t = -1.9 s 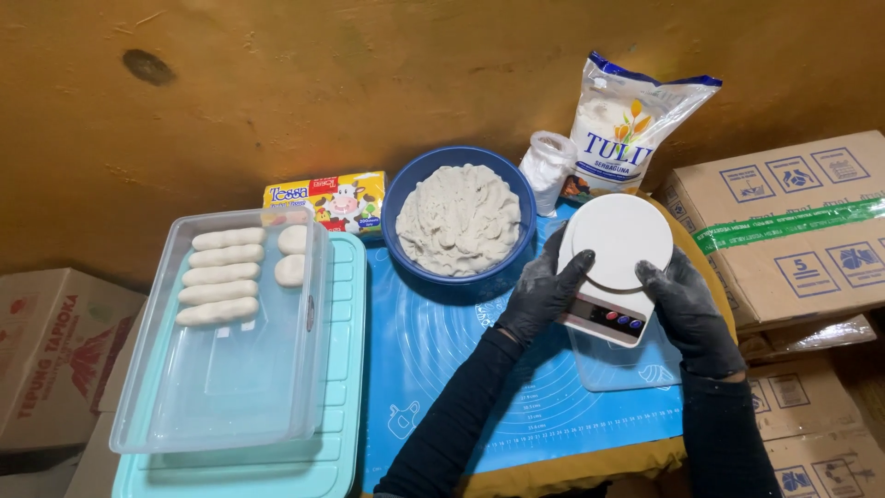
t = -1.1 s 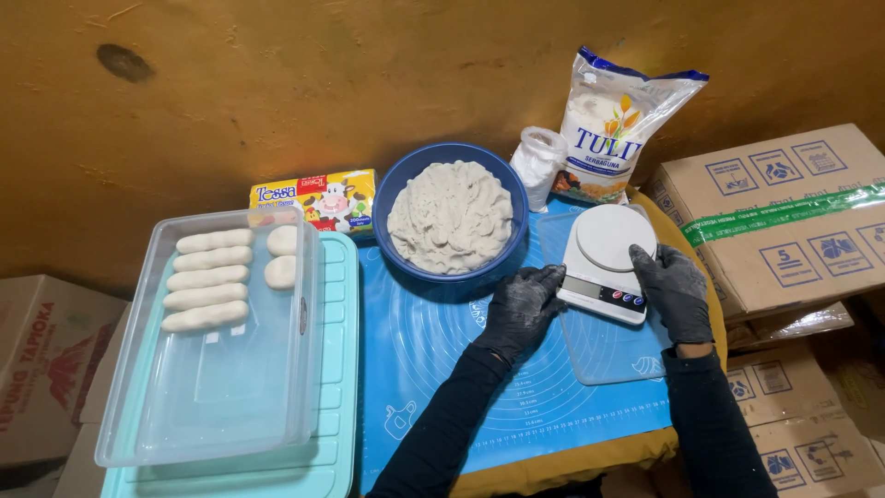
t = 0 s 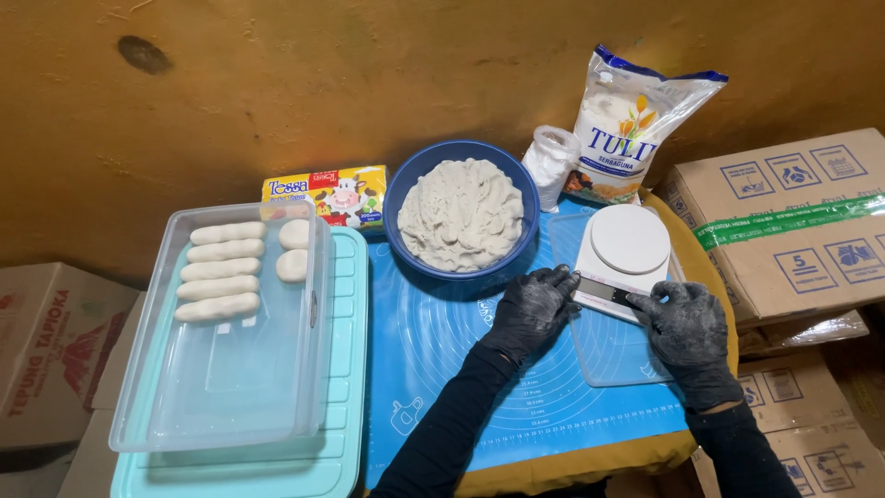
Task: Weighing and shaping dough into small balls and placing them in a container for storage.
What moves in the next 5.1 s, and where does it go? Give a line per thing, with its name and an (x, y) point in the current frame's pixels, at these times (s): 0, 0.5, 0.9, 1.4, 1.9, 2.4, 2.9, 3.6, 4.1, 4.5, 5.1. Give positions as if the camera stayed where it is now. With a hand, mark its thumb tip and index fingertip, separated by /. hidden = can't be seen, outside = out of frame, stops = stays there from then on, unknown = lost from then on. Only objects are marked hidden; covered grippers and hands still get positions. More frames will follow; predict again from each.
small lump of white dough: hidden hidden hidden hidden hidden hidden (464, 225) (520, 184) (468, 218) (449, 240) (452, 240)
left hand: (579, 305)/(579, 274) (491, 256)/(491, 230) (437, 253)/(432, 236) (437, 253)/(441, 237) (441, 251)/(435, 226) (448, 251)/(432, 224) (447, 253)/(431, 222) (457, 249)/(424, 218) (431, 204)/(449, 185) (421, 212)/(441, 193) (432, 219)/(450, 207)
right hand: (641, 310)/(635, 296) (679, 291)/(654, 282) (599, 227)/(574, 224) (465, 237)/(470, 193) (444, 261)/(464, 193) (450, 240)/(467, 205) (452, 231)/(466, 209) (522, 194)/(536, 166) (476, 230)/(493, 204) (468, 270)/(456, 254) (470, 269)/(444, 262)

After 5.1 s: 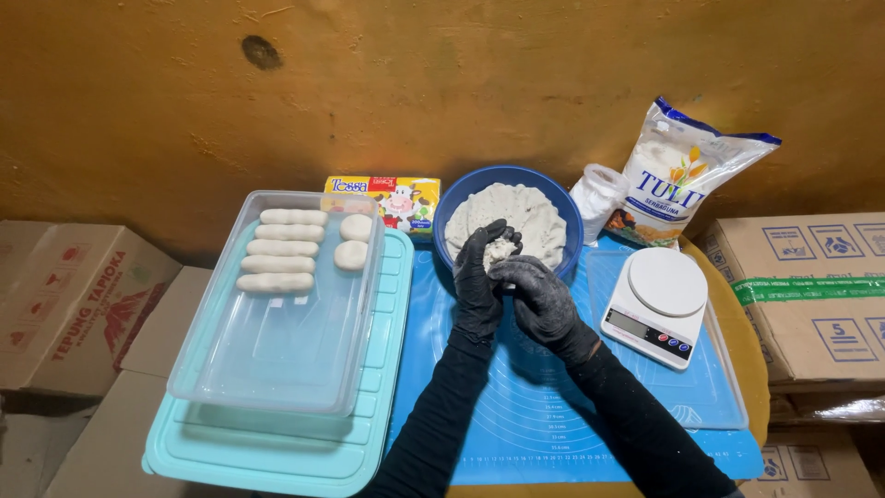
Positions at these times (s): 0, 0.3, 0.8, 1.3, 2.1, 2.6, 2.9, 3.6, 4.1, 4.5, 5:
small lump of white dough: (498, 253) (481, 261) (520, 254) (590, 270) (475, 267) (510, 250) (519, 244) (541, 229) (493, 257) stops
left hand: (479, 232)/(497, 225) (461, 230)/(484, 237) (492, 238)/(509, 213) (529, 257)/(475, 205) (454, 236)/(480, 249) (486, 230)/(502, 220) (517, 239)/(537, 229) (515, 234)/(505, 213) (489, 230)/(493, 219) stops
right hand: (514, 281)/(490, 270) (558, 267)/(538, 255) (536, 269)/(536, 227) (617, 233)/(590, 253) (581, 259)/(549, 230) (551, 264)/(544, 225) (573, 255)/(551, 241) (548, 241)/(571, 203) (507, 268)/(517, 233) (545, 269)/(543, 246) (661, 327)/(689, 292)

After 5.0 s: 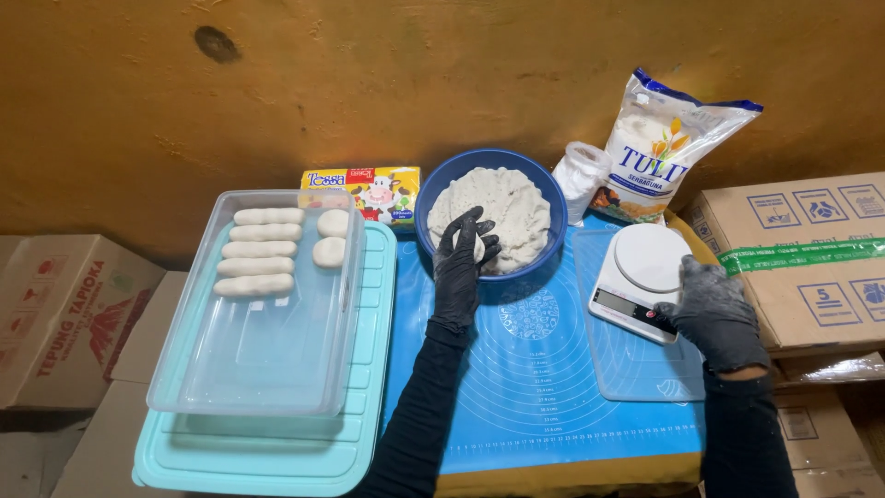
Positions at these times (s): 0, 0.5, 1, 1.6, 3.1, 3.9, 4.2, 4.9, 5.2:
left hand: (470, 221)/(476, 209) (470, 221)/(476, 209) (468, 221)/(475, 209) (467, 223)/(471, 211) (463, 220)/(472, 209) (458, 224)/(467, 208) (459, 223)/(466, 210) (597, 304)/(610, 287) (601, 303)/(604, 295)
right hand: (654, 303)/(680, 265) (625, 289)/(679, 242) (622, 282)/(652, 252) (617, 273)/(644, 255) (677, 292)/(709, 265) (627, 227)/(628, 216) (605, 262)/(623, 214) (605, 275)/(643, 224) (597, 267)/(641, 227)

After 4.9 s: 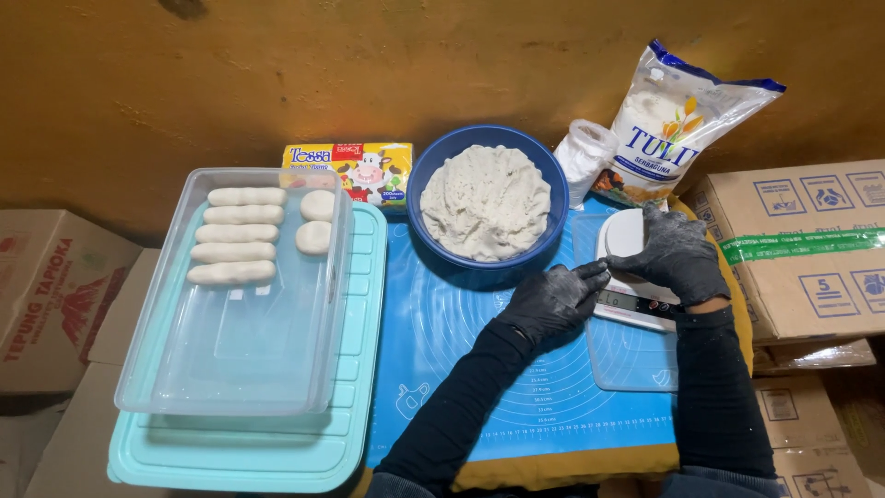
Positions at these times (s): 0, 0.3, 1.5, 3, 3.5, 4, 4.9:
left hand: (598, 295)/(611, 276) (602, 293)/(605, 283) (599, 296)/(607, 282) (602, 287)/(605, 257) (471, 207)/(467, 185) (467, 211)/(455, 186) (463, 336)/(472, 304)
right hand: (606, 263)/(647, 209) (598, 255)/(645, 212) (599, 256)/(659, 203) (647, 300)/(673, 233) (662, 264)/(669, 213) (563, 239)/(555, 193) (500, 238)/(504, 196)

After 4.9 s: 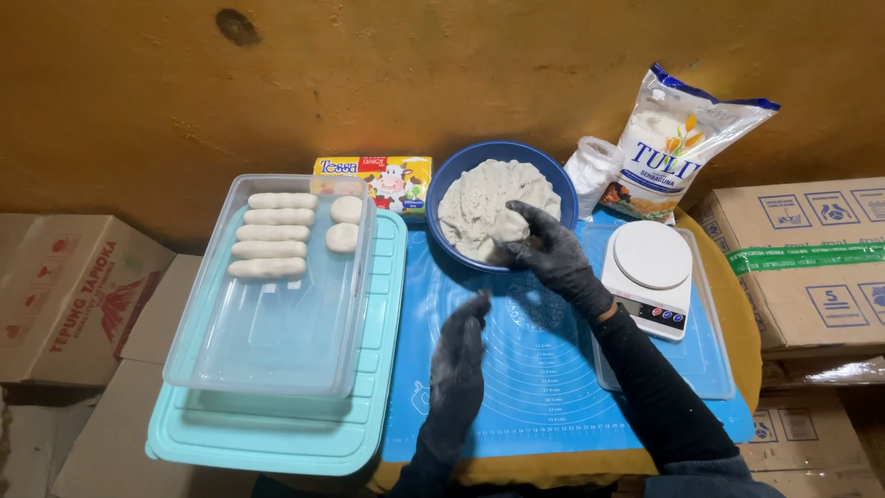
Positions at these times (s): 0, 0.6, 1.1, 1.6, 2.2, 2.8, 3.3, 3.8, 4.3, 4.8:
small lump of white dough: (510, 227) (569, 207) (561, 238) (558, 213) (550, 223) (517, 209) (504, 208) (508, 208) (513, 206) (649, 238)
right hand: (510, 241)/(513, 203) (582, 197)/(551, 184) (583, 191)/(563, 223) (578, 198)/(544, 186) (568, 178)/(541, 202) (498, 220)/(514, 171) (492, 227)/(504, 181) (513, 214)/(513, 183) (508, 211)/(515, 176) (634, 244)/(652, 216)

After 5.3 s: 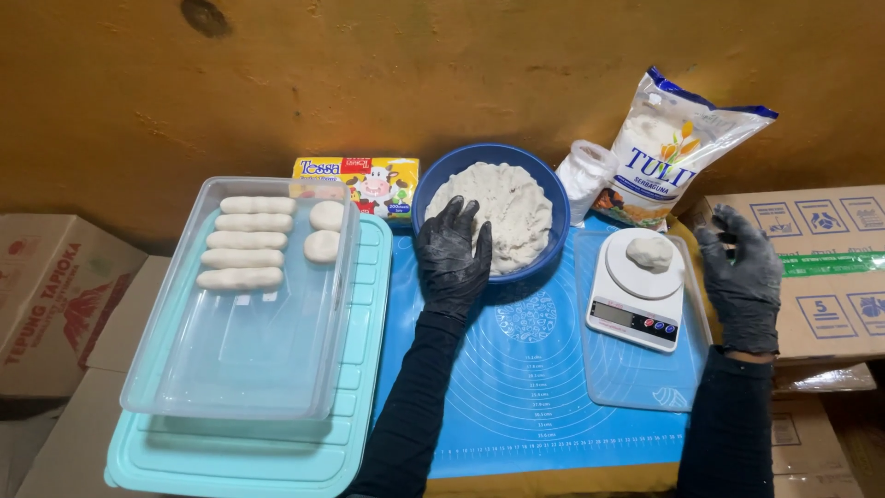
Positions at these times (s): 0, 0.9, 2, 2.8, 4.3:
small lump of white dough: (649, 253) (644, 252) (528, 244) (523, 238) (516, 288)
left hand: (485, 225)/(475, 203) (488, 225)/(478, 203) (524, 246)/(519, 227) (499, 228)/(496, 215) (506, 227)/(503, 187)
right hand: (697, 234)/(713, 210) (636, 260)/(652, 225) (510, 247)/(524, 219) (527, 240)/(534, 211) (535, 301)/(528, 230)

